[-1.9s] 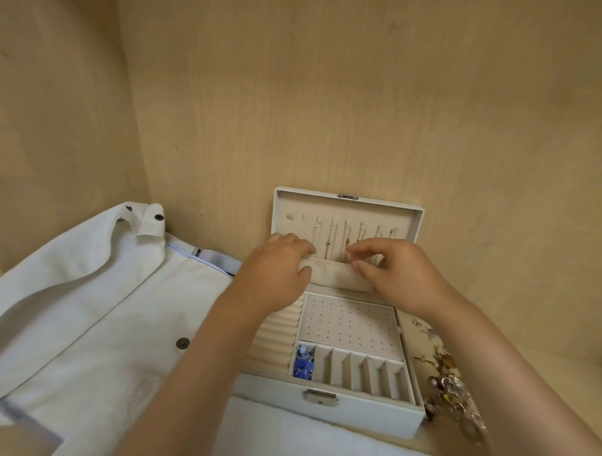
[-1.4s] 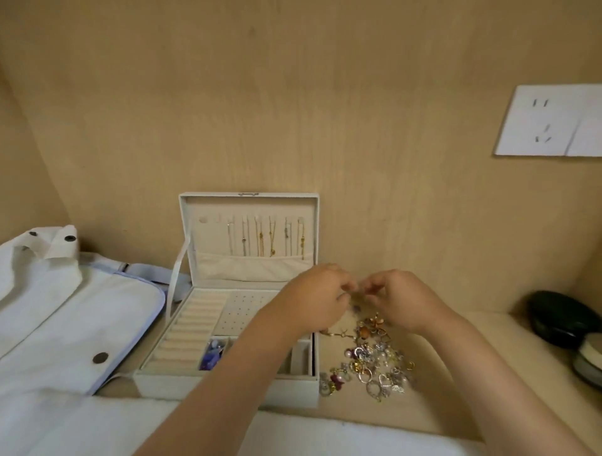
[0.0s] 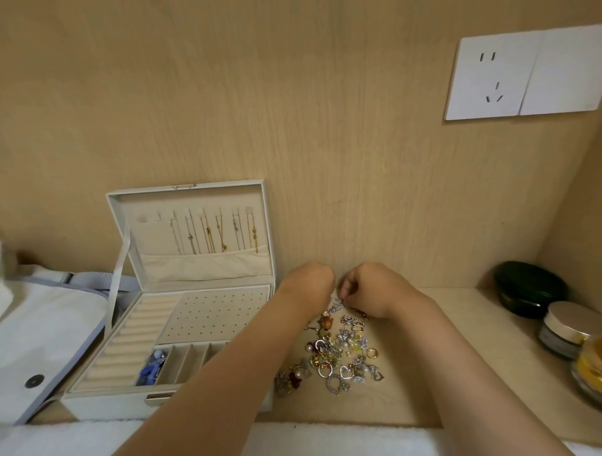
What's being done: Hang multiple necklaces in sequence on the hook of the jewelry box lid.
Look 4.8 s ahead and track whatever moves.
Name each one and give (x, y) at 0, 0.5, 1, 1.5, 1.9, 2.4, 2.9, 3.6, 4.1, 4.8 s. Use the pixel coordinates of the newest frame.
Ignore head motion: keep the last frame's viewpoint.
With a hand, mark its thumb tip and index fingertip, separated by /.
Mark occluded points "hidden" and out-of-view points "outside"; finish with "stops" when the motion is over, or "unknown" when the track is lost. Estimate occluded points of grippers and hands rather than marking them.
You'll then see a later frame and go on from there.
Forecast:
thin silver pendant necklace: (336, 295) (317, 253) (289, 247) (272, 296) (229, 271) (146, 284) (121, 270) (142, 240) (145, 236) (150, 249)
left hand: (325, 290)/(328, 289) (312, 243)/(322, 239) (265, 230)/(273, 224) (195, 231)/(206, 225) (165, 260)/(179, 259) (146, 250)/(162, 237) (120, 243)/(123, 253) (122, 225)/(120, 240) (123, 233)/(125, 247) (144, 261)/(149, 266)
right hand: (349, 299)/(342, 303) (323, 265)/(321, 274) (318, 254)/(327, 275) (303, 257)/(302, 275) (251, 249)/(242, 264) (147, 239)/(140, 257) (140, 246)/(138, 260) (155, 203)/(155, 210) (168, 225)/(162, 229) (150, 240)/(143, 250)

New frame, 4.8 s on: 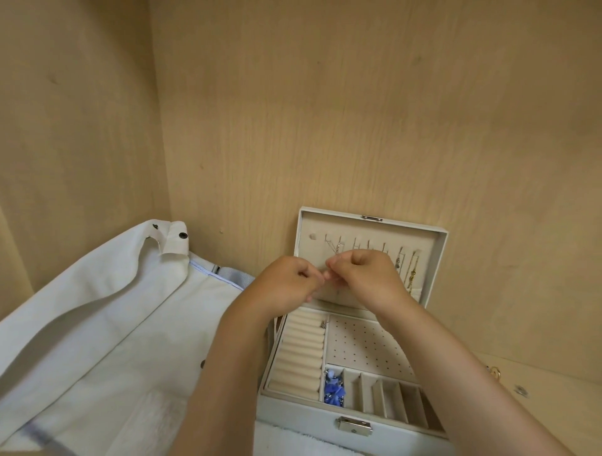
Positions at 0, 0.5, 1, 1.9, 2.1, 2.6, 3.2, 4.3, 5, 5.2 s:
thin silver pendant necklace: (329, 268) (334, 280) (323, 277) (323, 258) (324, 263) (326, 260) (325, 255) stops
thin silver pendant necklace: hidden hidden hidden hidden hidden hidden hidden (492, 378) (524, 363) (538, 350)
left hand: (320, 278)/(324, 284) (324, 293)/(339, 294) (308, 281)/(319, 273) (312, 283)/(315, 275) (316, 282)/(317, 270) (302, 286)/(316, 274) (310, 280)/(314, 275) (479, 360)/(469, 364) (499, 353)/(499, 364) (504, 324)/(510, 338)
right hand: (331, 260)/(324, 267) (339, 271)/(331, 282) (323, 290)/(328, 308) (326, 264)/(318, 265) (328, 277)/(318, 272) (327, 284)/(326, 274) (323, 267)/(324, 268) (483, 376)/(475, 374) (510, 336)/(514, 345) (530, 315)/(528, 323)

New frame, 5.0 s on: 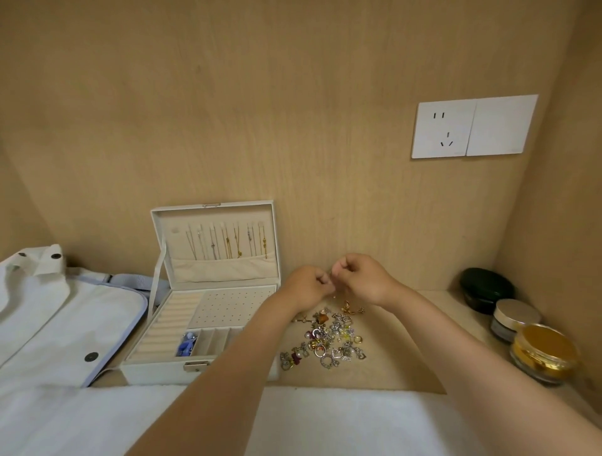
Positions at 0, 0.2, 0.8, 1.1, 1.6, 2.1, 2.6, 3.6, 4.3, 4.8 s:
thin silver pendant necklace: (334, 289) (335, 276) (296, 256) (254, 269) (169, 289) (142, 254) (146, 265) (166, 231) (158, 272) (166, 256)
left hand: (334, 286)/(331, 294) (328, 264)/(330, 273) (292, 246)/(288, 254) (232, 256)/(231, 265) (165, 246)/(163, 254) (139, 231)/(133, 247) (124, 229)/(130, 235) (156, 225)/(149, 239) (163, 265)/(161, 275) (168, 269)/(176, 267)
right hand: (338, 272)/(334, 277) (343, 253)/(339, 259) (310, 250)/(299, 253) (278, 259)/(269, 268) (197, 285)/(187, 296) (148, 238)/(136, 247) (158, 249)/(144, 252) (177, 222)/(180, 229) (152, 250)/(152, 269) (167, 253)/(162, 260)

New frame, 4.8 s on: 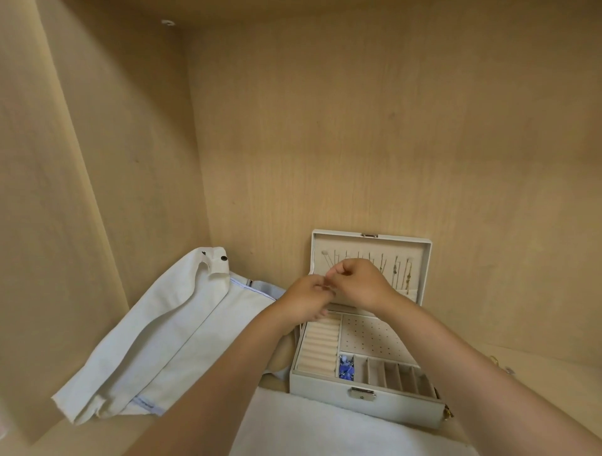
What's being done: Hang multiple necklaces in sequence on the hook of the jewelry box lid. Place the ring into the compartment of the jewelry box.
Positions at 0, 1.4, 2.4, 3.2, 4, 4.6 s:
thin silver pendant necklace: (330, 277) (330, 263) (328, 264) stops
pair of amber drop earrings: (442, 367) (442, 367) (442, 367) (462, 368) (469, 335) (462, 335)
left hand: (333, 290)/(335, 289) (320, 302)/(327, 281) (340, 294)/(345, 276) (463, 355)/(463, 355) (479, 345)/(475, 329) (469, 318)/(466, 316)
right hand: (331, 275)/(326, 281) (334, 250)/(334, 262) (354, 282)/(347, 277) (478, 378)/(469, 371) (481, 337)/(474, 328) (467, 350)/(452, 341)

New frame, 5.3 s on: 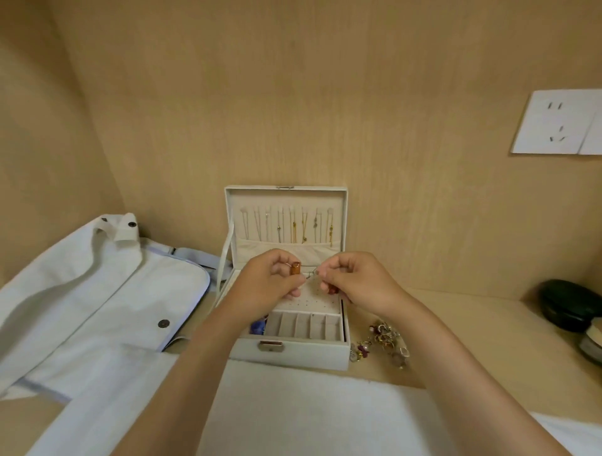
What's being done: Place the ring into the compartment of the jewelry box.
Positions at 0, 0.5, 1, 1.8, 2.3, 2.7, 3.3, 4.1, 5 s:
pair of amber drop earrings: (311, 275) (261, 290) (279, 309) (269, 312) (274, 326) stops
ornate gold ring: hidden (409, 307) (409, 307) (409, 307) (409, 307) (409, 307) (409, 307) (412, 299) (353, 278)
left hand: (304, 279)/(300, 267) (257, 285)/(258, 278) (273, 318)/(273, 305) (273, 324)/(278, 323) (271, 328)/(274, 323) (272, 323)/(269, 309) (381, 276)/(388, 278) (408, 294)/(411, 291) (349, 271)/(350, 273)
right hand: (321, 273)/(317, 275) (275, 297)/(270, 299) (292, 291)/(280, 293) (268, 297)/(258, 287) (272, 318)/(265, 310) (274, 313)/(268, 318) (409, 295)/(398, 291) (413, 290)/(416, 299) (363, 272)/(358, 271)

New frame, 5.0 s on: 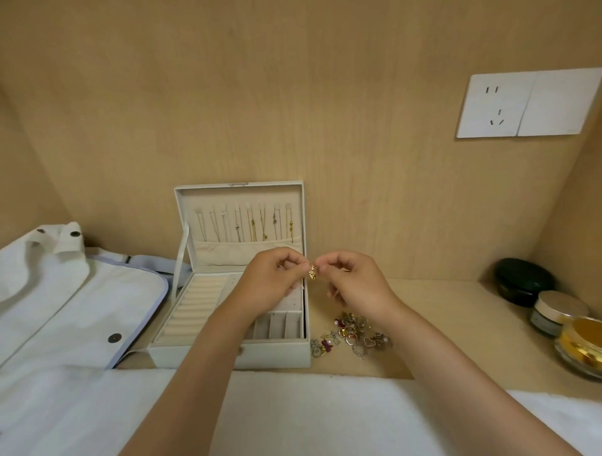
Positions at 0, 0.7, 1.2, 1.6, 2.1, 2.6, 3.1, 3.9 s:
ornate gold ring: (312, 273) (209, 267) (200, 272) (213, 277) stops
small thin ring: hidden hidden hidden hidden hidden hidden (348, 296) (350, 276)
left hand: (307, 266)/(308, 268) (202, 256)/(210, 268) (184, 278)/(198, 262) (199, 285)/(210, 266) (202, 286)/(210, 269) (262, 274)/(270, 260) (342, 292)/(347, 285) (357, 284)/(355, 271)
right hand: (322, 266)/(316, 265) (213, 267)/(205, 260) (205, 271)/(209, 275) (220, 280)/(211, 280) (219, 281)/(208, 279) (298, 268)/(286, 262) (352, 296)/(345, 289) (354, 277)/(352, 279)

